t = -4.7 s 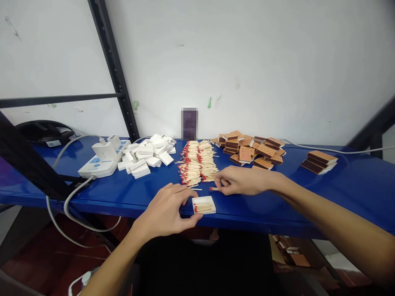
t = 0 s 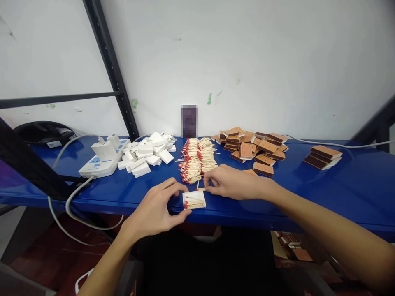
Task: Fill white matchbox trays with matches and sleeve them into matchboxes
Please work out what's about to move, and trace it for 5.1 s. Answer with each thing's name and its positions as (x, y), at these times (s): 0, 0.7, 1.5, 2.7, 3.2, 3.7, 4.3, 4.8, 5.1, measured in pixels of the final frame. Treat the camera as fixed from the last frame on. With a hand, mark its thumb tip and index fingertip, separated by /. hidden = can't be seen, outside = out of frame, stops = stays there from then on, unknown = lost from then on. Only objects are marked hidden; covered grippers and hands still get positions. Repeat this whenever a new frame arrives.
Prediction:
small bunch of red-tipped matches: (204, 189) (216, 192) (212, 193) (212, 192) (193, 197) (195, 197) hidden hidden hidden
small bunch of red-tipped matches: hidden hidden hidden hidden hidden hidden (210, 177) (210, 180) (212, 188)
right hand: (210, 189)/(210, 192) (217, 182)/(215, 182) (212, 190)/(217, 193) (217, 192)/(222, 195) (195, 196)/(200, 197) (198, 198)/(202, 200) (217, 179)/(216, 179) (217, 181)/(217, 182) (219, 187)/(222, 191)

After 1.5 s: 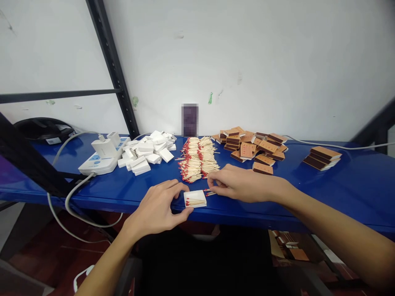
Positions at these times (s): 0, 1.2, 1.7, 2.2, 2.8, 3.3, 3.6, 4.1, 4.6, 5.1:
small bunch of red-tipped matches: (211, 192) (212, 191) (193, 196) (194, 196) hidden hidden hidden hidden hidden hidden
small bunch of red-tipped matches: hidden hidden hidden hidden (210, 176) (210, 179) (212, 187) (211, 185) (195, 195) (193, 196)
left hand: (191, 206)/(187, 196) (191, 206)/(187, 197) (191, 204)/(188, 191) (190, 203)/(189, 189) (192, 205)/(190, 192) stops
right hand: (212, 189)/(216, 192) (216, 191)/(222, 194) (195, 195)/(200, 196) (198, 197)/(202, 199) (217, 178)/(215, 178) (216, 180)/(216, 181) (218, 186)/(222, 190) (219, 189)/(222, 189) (209, 197)/(211, 199) (198, 199)/(201, 198)

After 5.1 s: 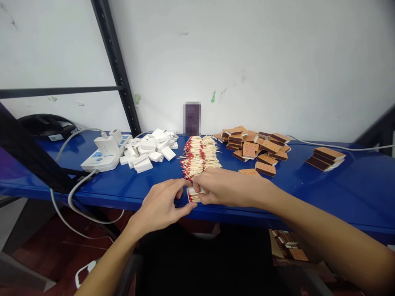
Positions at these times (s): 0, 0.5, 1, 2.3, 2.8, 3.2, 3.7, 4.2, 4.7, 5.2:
right hand: (201, 197)/(204, 196) (210, 193)/(210, 193) (210, 198)/(214, 195) (198, 197)/(200, 198) (223, 176)/(220, 175) (204, 176)/(203, 178) (215, 174)/(217, 172) (211, 175)/(216, 175) (220, 179)/(221, 181) (220, 180)/(220, 181)

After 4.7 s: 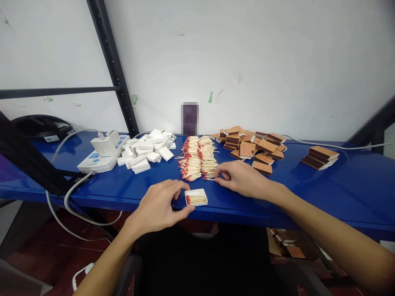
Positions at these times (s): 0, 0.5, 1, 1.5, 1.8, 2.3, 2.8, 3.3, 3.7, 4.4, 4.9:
small bunch of red-tipped matches: (211, 178) (211, 179) (211, 181) (210, 182) (197, 193) hidden hidden hidden hidden hidden hidden
small bunch of red-tipped matches: hidden hidden hidden hidden hidden hidden (210, 175) (211, 178) (212, 184) (204, 186) (196, 192)
right hand: (217, 179)/(218, 181) (217, 180)/(217, 181) (217, 181)/(217, 183) (216, 184)/(218, 186) (206, 195)/(209, 196) (219, 178)/(217, 178) (216, 177)/(210, 177) (214, 177)/(213, 181) (217, 185)/(220, 187) (212, 190)/(214, 191) (203, 185)/(204, 187)

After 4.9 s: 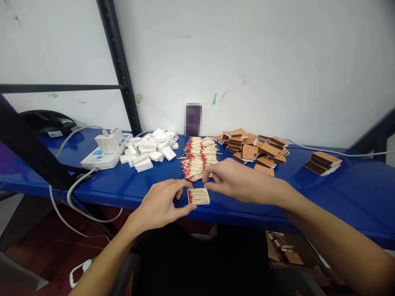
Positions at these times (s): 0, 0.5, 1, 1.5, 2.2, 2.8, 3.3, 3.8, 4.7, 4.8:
red-tipped match: (206, 179) (206, 180) (199, 192) hidden hidden hidden hidden hidden hidden hidden
small bunch of red-tipped matches: hidden hidden hidden (212, 175) (213, 174) (198, 192) (198, 192) hidden hidden hidden
small bunch of red-tipped matches: hidden hidden hidden hidden hidden hidden hidden (213, 174) (200, 193) (199, 194)
right hand: (207, 185)/(207, 188) (210, 180)/(211, 186) (205, 191)/(209, 196) (212, 177)/(216, 177) (219, 179)/(219, 182) (208, 191)/(212, 198) (207, 189)/(210, 196) (219, 174)/(220, 176) (215, 195)/(217, 199) (211, 198)/(213, 201)

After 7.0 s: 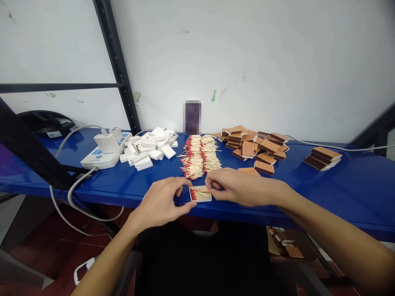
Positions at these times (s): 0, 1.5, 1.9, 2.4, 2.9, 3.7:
small bunch of red-tipped matches: hidden (217, 173) (215, 177) (214, 176) (215, 181) (209, 182)
right hand: (213, 192)/(218, 194) (225, 175)/(220, 174) (223, 176)/(223, 180) (218, 175)/(213, 176) (216, 180)/(218, 183) (214, 185)/(219, 187)

